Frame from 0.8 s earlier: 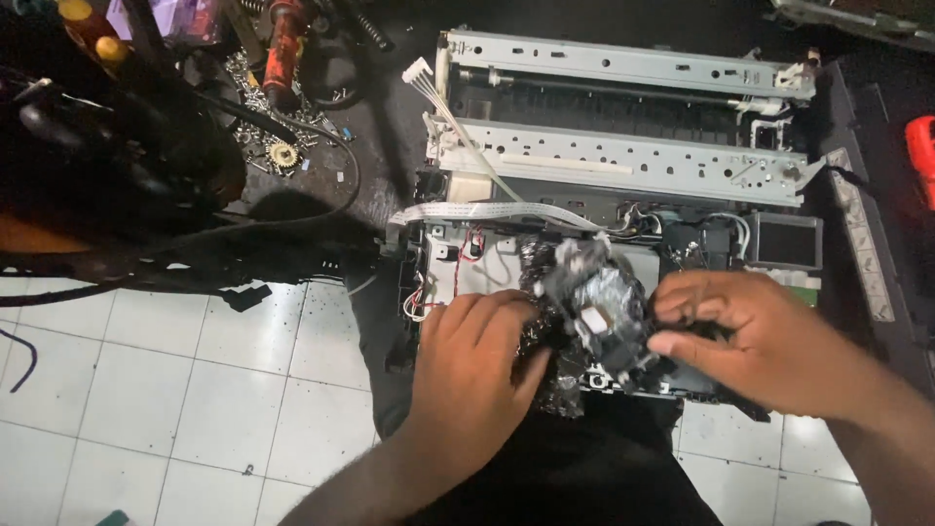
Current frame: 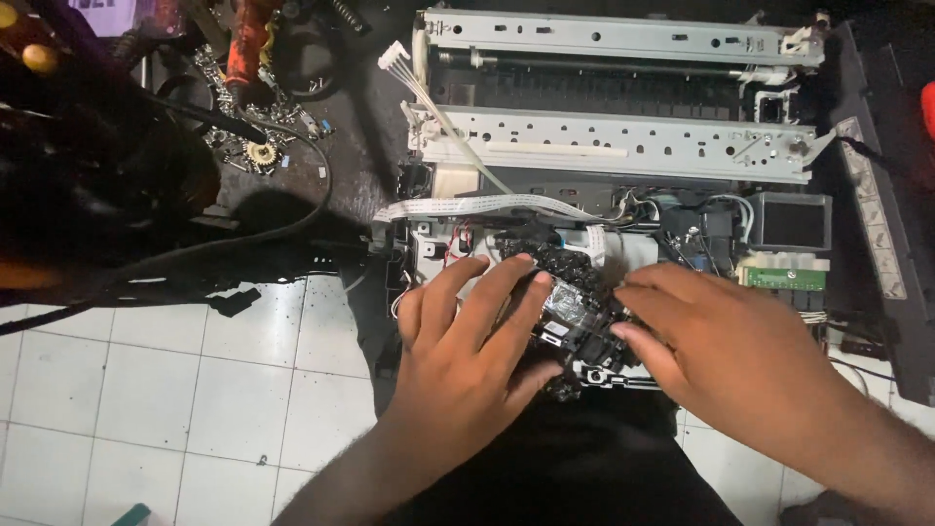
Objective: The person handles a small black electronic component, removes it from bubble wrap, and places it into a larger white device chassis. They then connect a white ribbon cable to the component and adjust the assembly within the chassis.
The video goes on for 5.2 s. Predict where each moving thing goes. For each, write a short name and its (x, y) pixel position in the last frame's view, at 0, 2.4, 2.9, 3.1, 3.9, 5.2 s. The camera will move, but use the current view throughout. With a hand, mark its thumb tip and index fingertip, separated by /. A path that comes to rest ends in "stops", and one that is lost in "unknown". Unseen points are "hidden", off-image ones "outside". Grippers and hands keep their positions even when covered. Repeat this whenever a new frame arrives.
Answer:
black bubble wrap: (555, 278) (526, 341) stops
clear ink tubes with white connector: (427, 102) (427, 102) (427, 111) (427, 111) (469, 115) (512, 82)
white ribbon cable: (475, 205) (475, 205) (475, 205) (475, 205) (475, 205) (434, 221)
left hand: (553, 366)/(543, 288) (393, 350)/(378, 319) (389, 354)/(374, 324) (389, 353)/(377, 323) (357, 298)/(334, 259) (333, 197)/(345, 172)
right hand: (622, 340)/(619, 305) (717, 243)/(707, 227) (430, 122)/(466, 128) (430, 128)/(456, 127) (472, 147)/(470, 147) (501, 132)/(489, 120)

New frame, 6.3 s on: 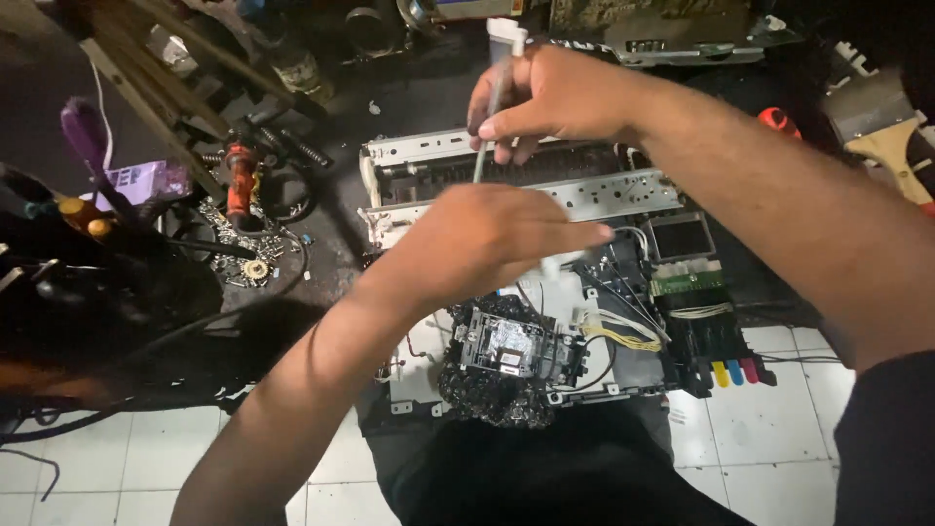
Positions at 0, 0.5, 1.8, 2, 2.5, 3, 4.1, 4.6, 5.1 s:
clear ink tubes with white connector: (494, 96) (527, 98) (382, 249) (360, 268) (348, 249) (344, 266) (359, 258) stops
white ribbon cable: (555, 270) (622, 287) (557, 213) stops
left hand: (566, 242)/(605, 236) (661, 266)/(681, 254) (347, 309)/(350, 302) (314, 294)/(319, 285) (308, 289)/(275, 262) (339, 306)/(302, 258) (362, 345)/(353, 292) (372, 397)/(389, 386) (380, 413)/(411, 402)
right hand: (484, 132)/(478, 131) (512, 133)/(506, 133) (423, 234)/(363, 249) (411, 249)/(375, 263) (417, 251)/(397, 254) (401, 264)/(392, 264) (547, 379)/(542, 313) (504, 390)/(510, 320) (507, 380)/(503, 315)

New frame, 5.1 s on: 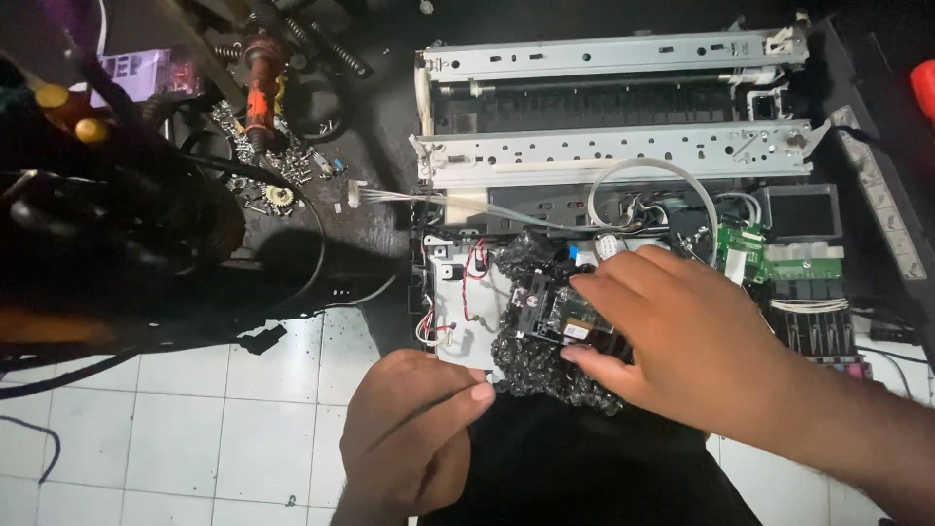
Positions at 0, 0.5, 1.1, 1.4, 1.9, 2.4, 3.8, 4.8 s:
black printhead carriage assembly: (574, 316) (640, 301) (734, 273) (888, 217) outside outside (908, 242) outside
black bubble wrap: (538, 343) (538, 343) (596, 328) (598, 325) (573, 337) (573, 336) (599, 327) outside
left hand: (439, 400)/(482, 396) (571, 452)/(509, 328) (576, 354)/(531, 266) (565, 345)/(530, 270) (522, 341)/(552, 301) (620, 421)/(528, 291) (567, 383)/(559, 320) outside
right hand: (571, 363)/(578, 289) (635, 345)/(626, 270) (766, 291)/(712, 225) outside/(925, 120) outside outside/(905, 142) outside/(920, 152) outside

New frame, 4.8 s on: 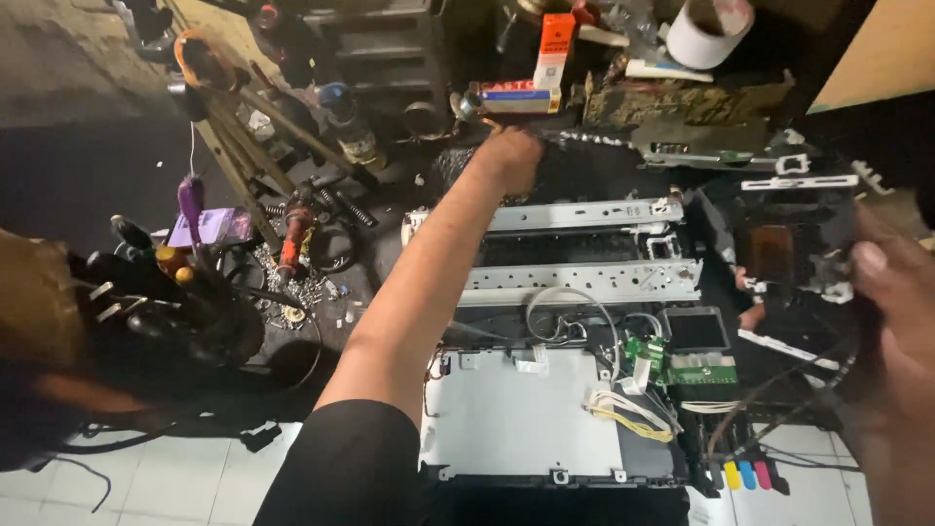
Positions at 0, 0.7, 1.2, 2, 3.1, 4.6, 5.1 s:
black printhead carriage assembly: (796, 263) (712, 250) (511, 278) (487, 281) (512, 294) (456, 221) (473, 222)
black bubble wrap: (470, 161) (496, 164) stops
left hand: (522, 171)/(537, 141) (524, 195)/(528, 153) (532, 359)/(505, 317) (477, 344)/(476, 331) (488, 364)/(486, 339) (413, 279)/(421, 297) (457, 287)/(454, 301)
right hand: (858, 245)/(800, 211) (748, 236)/(722, 203) (517, 270)/(528, 226) (526, 334)/(519, 278) (612, 316)/(611, 302) (475, 262)/(486, 271) (492, 279)/(488, 261)

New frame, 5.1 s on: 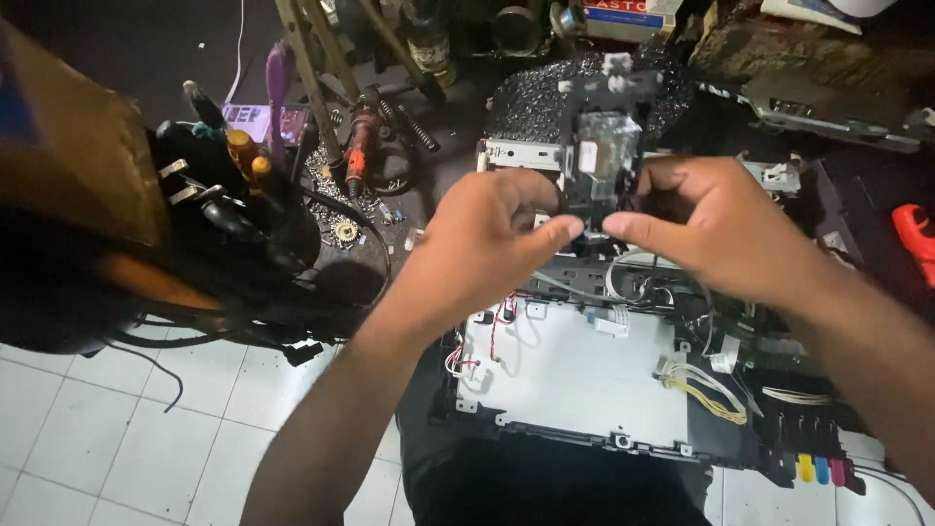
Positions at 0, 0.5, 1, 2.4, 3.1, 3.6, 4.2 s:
black printhead carriage assembly: (606, 153) (651, 300) (644, 310) (500, 191) (496, 195) (496, 187) (499, 178)
left hand: (580, 226)/(569, 242) (577, 251)/(586, 249) (559, 264)/(572, 254) (484, 211)/(480, 222) (480, 209)/(479, 209) (483, 210)/(479, 213) (489, 210)/(479, 213)
right hand: (609, 225)/(600, 203) (673, 208)/(651, 225) (649, 248)/(648, 237) (518, 234)/(529, 243) (517, 244)/(530, 244) (514, 243)/(523, 241) (529, 221)/(538, 222)

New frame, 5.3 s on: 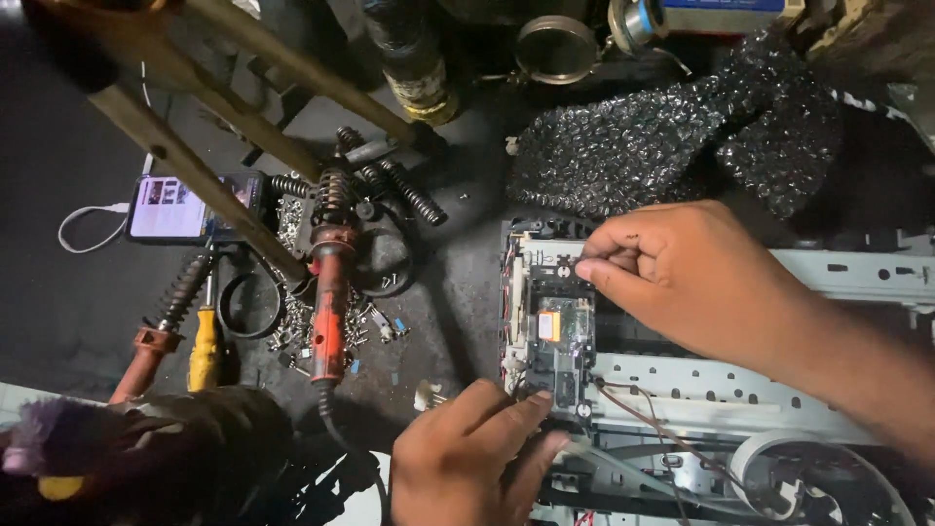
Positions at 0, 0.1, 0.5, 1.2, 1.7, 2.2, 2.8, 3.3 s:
black printhead carriage assembly: (562, 333) (560, 329) (559, 328) (564, 331) (560, 330) (562, 329) (563, 368) (563, 368)
left hand: (566, 435)/(544, 392) (568, 435)/(545, 392) (564, 437)/(542, 393) (553, 436)/(545, 398) (549, 427)/(549, 406) (537, 417)/(547, 402) outside outside
right hand: (584, 269)/(585, 285) (582, 272)/(585, 292) (575, 270)/(592, 299) (574, 270)/(595, 298) (577, 270)/(587, 279) (578, 275)/(581, 262) outside outside

